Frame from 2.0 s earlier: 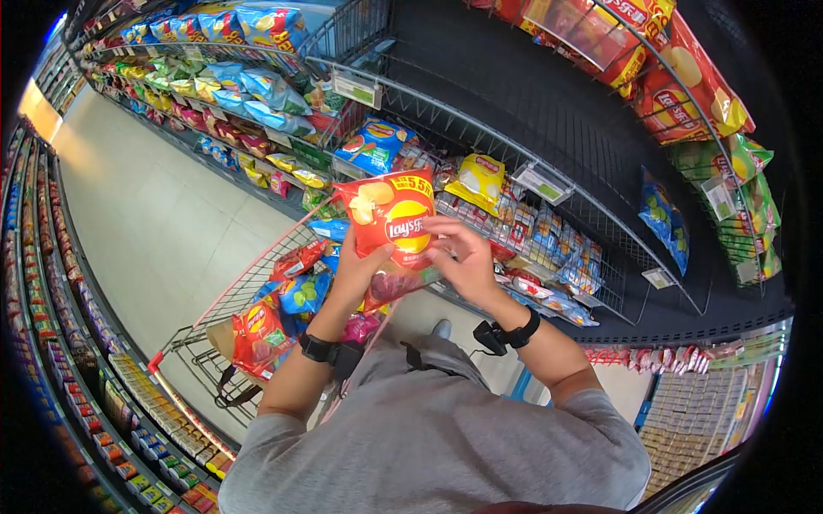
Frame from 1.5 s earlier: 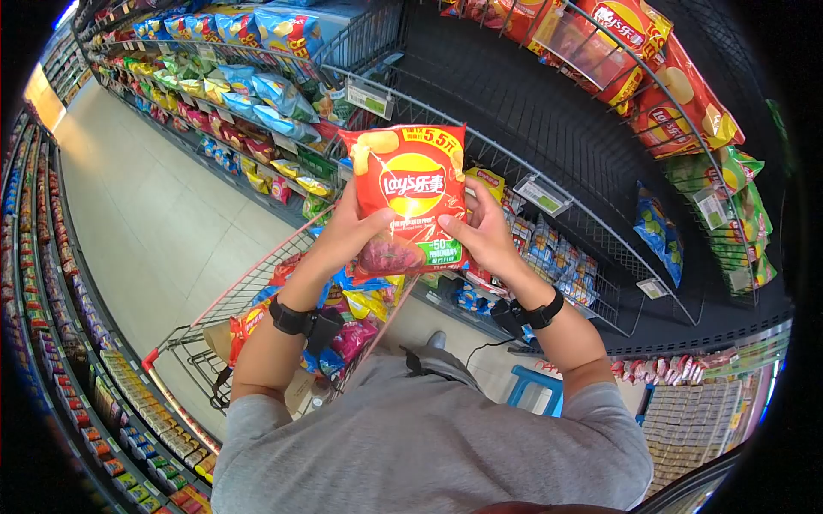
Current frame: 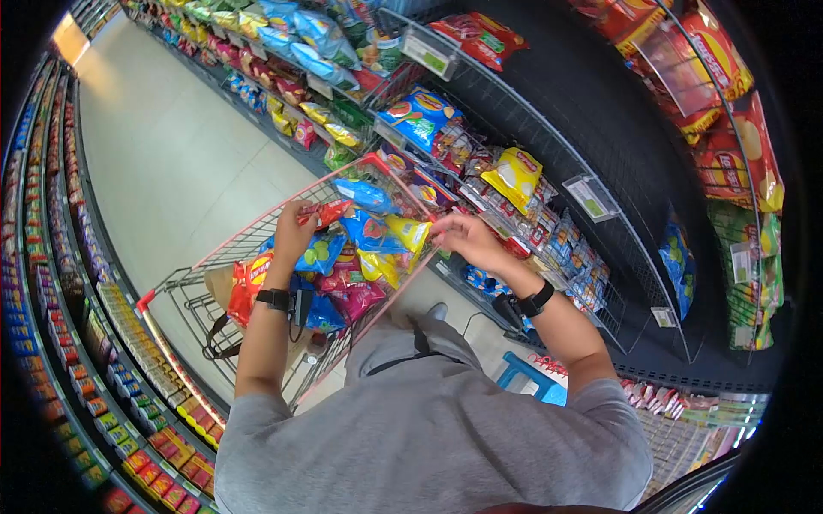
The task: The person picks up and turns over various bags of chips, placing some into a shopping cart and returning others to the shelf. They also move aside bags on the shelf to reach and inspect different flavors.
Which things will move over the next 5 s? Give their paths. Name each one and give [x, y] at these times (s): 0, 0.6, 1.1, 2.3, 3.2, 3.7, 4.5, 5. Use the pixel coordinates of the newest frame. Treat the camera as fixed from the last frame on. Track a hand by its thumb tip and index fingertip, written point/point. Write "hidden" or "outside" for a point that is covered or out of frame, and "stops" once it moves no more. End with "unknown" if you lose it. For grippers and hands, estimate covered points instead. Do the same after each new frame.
light blue lime Lay's chip bag: [321, 251] [310, 252] [317, 251] [572, 344] [576, 344] [576, 335] [555, 346] [544, 333]
left hand: [315, 219]/[311, 204] [336, 262]/[331, 244] [318, 265]/[318, 257] [569, 350]/[575, 326] [602, 345]/[600, 326] [589, 362]/[593, 332] [572, 365]/[572, 346] [575, 342]/[563, 326]
right hand: [441, 238]/[434, 229] [417, 284]/[411, 279] [434, 300]/[427, 293] [601, 356]/[598, 340] [602, 367]/[603, 347] [593, 367]/[605, 348] [602, 362]/[601, 343] [586, 354]/[573, 342]

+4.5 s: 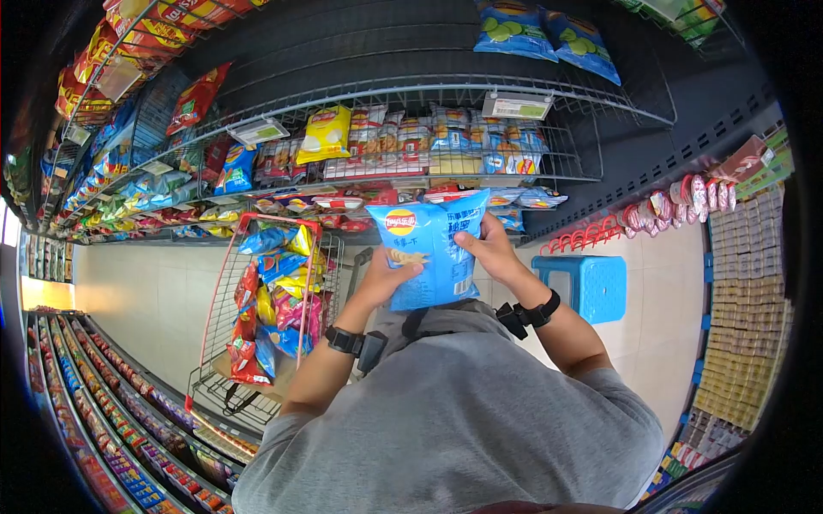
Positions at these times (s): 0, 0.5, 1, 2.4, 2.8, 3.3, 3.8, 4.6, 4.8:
light blue lime Lay's chip bag: [431, 249] [426, 242] [435, 224] [416, 66] [435, 12] [437, 19] stops
left hand: [420, 266]/[416, 243] [412, 236]/[408, 226] [411, 244]/[393, 224] [384, 58]/[352, 49] [407, 16]/outside [362, 253]/[367, 241] [352, 338]/[353, 335] [272, 276]/[269, 276] [260, 275]/[260, 274]
right hand: [455, 236]/[455, 211] [447, 237]/[444, 232] [440, 240]/[445, 219] [462, 53]/[477, 41] [463, 13]/[491, 8] [436, 237]/[427, 231] [378, 294]/[376, 293] [378, 291]/[380, 290] [362, 293]/[364, 291]

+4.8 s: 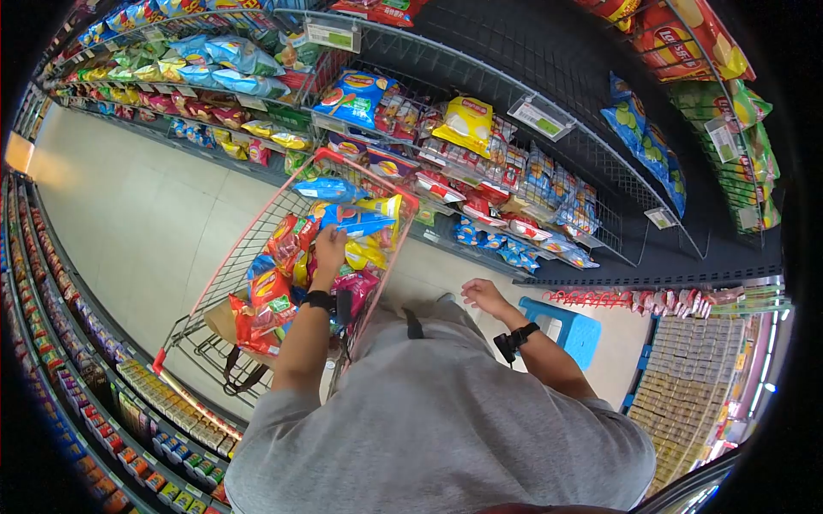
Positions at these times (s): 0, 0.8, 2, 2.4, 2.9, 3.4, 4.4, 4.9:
blue meat-flavor Lay's chip bag: [354, 222] [397, 254] [402, 261] [408, 243] [393, 257] [402, 259] [465, 224] [493, 191]
left hand: [345, 232]/[342, 230] [372, 280]/[357, 248] [394, 268]/[374, 236] [396, 267]/[378, 236] [365, 245]/[375, 240] [386, 252]/[378, 242] [471, 223]/[456, 208] [473, 157]/[465, 164]
right hand: [466, 292]/[462, 289] [405, 265]/[414, 232] [423, 248]/[419, 237] [415, 242]/[423, 220] [412, 249]/[408, 230] [416, 242]/[409, 244] [501, 233]/[498, 201] [524, 186]/[511, 176]

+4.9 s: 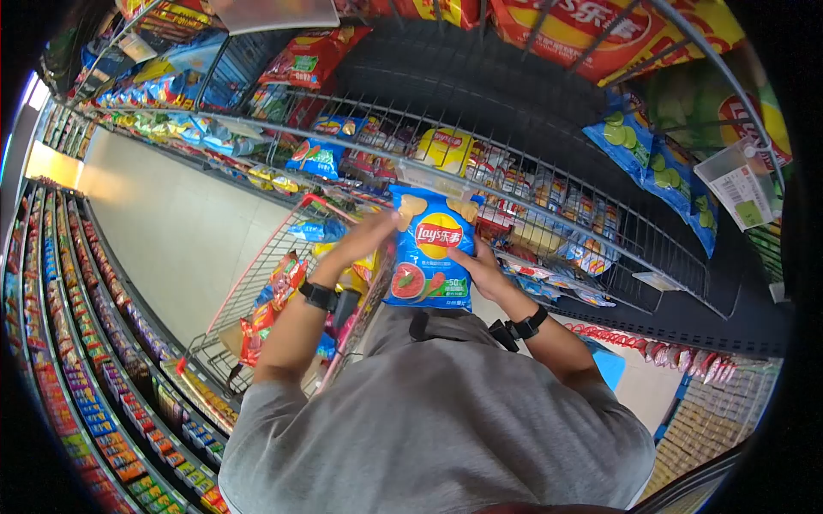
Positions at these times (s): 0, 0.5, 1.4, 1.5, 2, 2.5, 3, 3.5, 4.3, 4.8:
blue meat-flavor Lay's chip bag: [433, 248] [435, 238] [437, 221] [437, 220] [436, 224] [413, 199] [388, 126] [394, 144] [384, 132] [384, 132]
blue meat-flavor Lay's chip bag: [321, 148] [336, 140] [336, 140] [337, 139] [339, 141] [341, 137] [333, 126] stops
left hand: [395, 219]/[401, 221] [323, 135]/[319, 135] [317, 129]/[313, 128] [319, 129]/[315, 128] [321, 122]/[319, 120] [337, 124]/[337, 118] [361, 135]/[365, 124] [370, 141]/[367, 125] [347, 211]/[348, 200] [342, 364]/[342, 355]

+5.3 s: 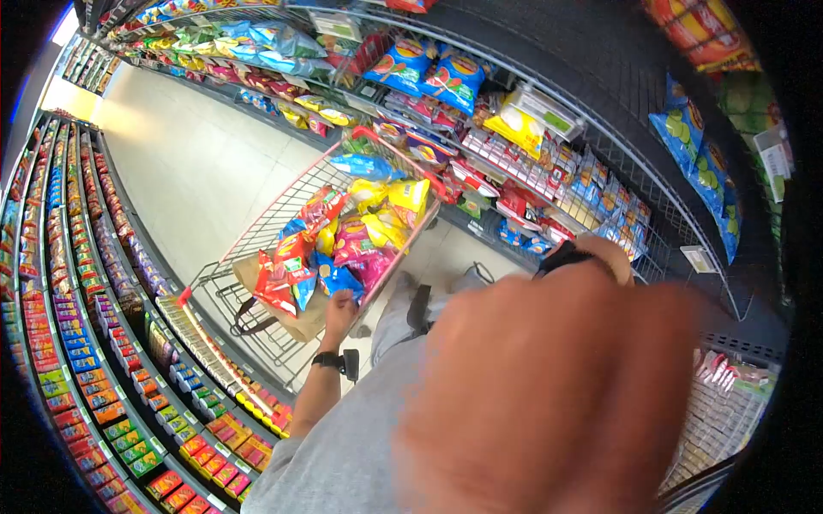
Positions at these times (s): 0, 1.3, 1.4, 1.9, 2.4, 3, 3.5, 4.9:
blue Lay's chip bag with 5.5 price print: [338, 278] [348, 281] [347, 281] [313, 285] [467, 260] [562, 266] [562, 267] [553, 279]
left hand: [351, 298]/[351, 292] [367, 297]/[362, 294] [367, 298]/[361, 297] [315, 293]/[322, 304] [406, 314]/[418, 319] [556, 278]/[543, 241] [561, 249]/[551, 234] [532, 283]/[524, 249]
right hand: outside [159, 421]/[138, 411] [163, 417]/[142, 408] [262, 292]/[245, 281] [521, 260]/[472, 236] [579, 281]/[579, 253] [586, 278]/[571, 258] [599, 279]/[600, 243]

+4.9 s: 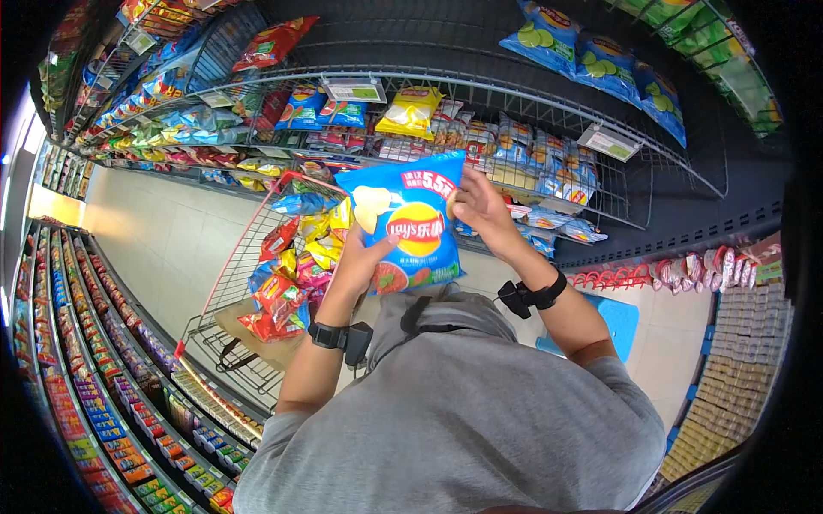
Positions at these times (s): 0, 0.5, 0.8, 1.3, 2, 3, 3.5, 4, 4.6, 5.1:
blue Lay's chip bag with 5.5 price print: [409, 225] [419, 233] [420, 224] [396, 225] [301, 119] [297, 134] stops
red Lay's chip bag: [279, 298] [279, 298] [279, 298] [279, 298] hidden [296, 302] [291, 299] [384, 239] [499, 262] [458, 232]
left hand: [395, 237]/[386, 211] [410, 234]/[395, 204] [398, 215]/[393, 203] [377, 218]/[373, 210] [274, 117]/[271, 110] [254, 288]/[254, 291] [262, 285]/[258, 290] [365, 224]/[350, 202] [510, 270]/[511, 236] [482, 268]/[462, 214]
right hand: [453, 206]/[456, 175] [446, 214]/[446, 193] [437, 218]/[430, 208] [410, 211]/[406, 214] [310, 125]/[314, 124] [309, 195]/[306, 194] [341, 218]/[340, 218] [393, 255]/[399, 218] [543, 269]/[543, 249] [493, 282]/[508, 233]

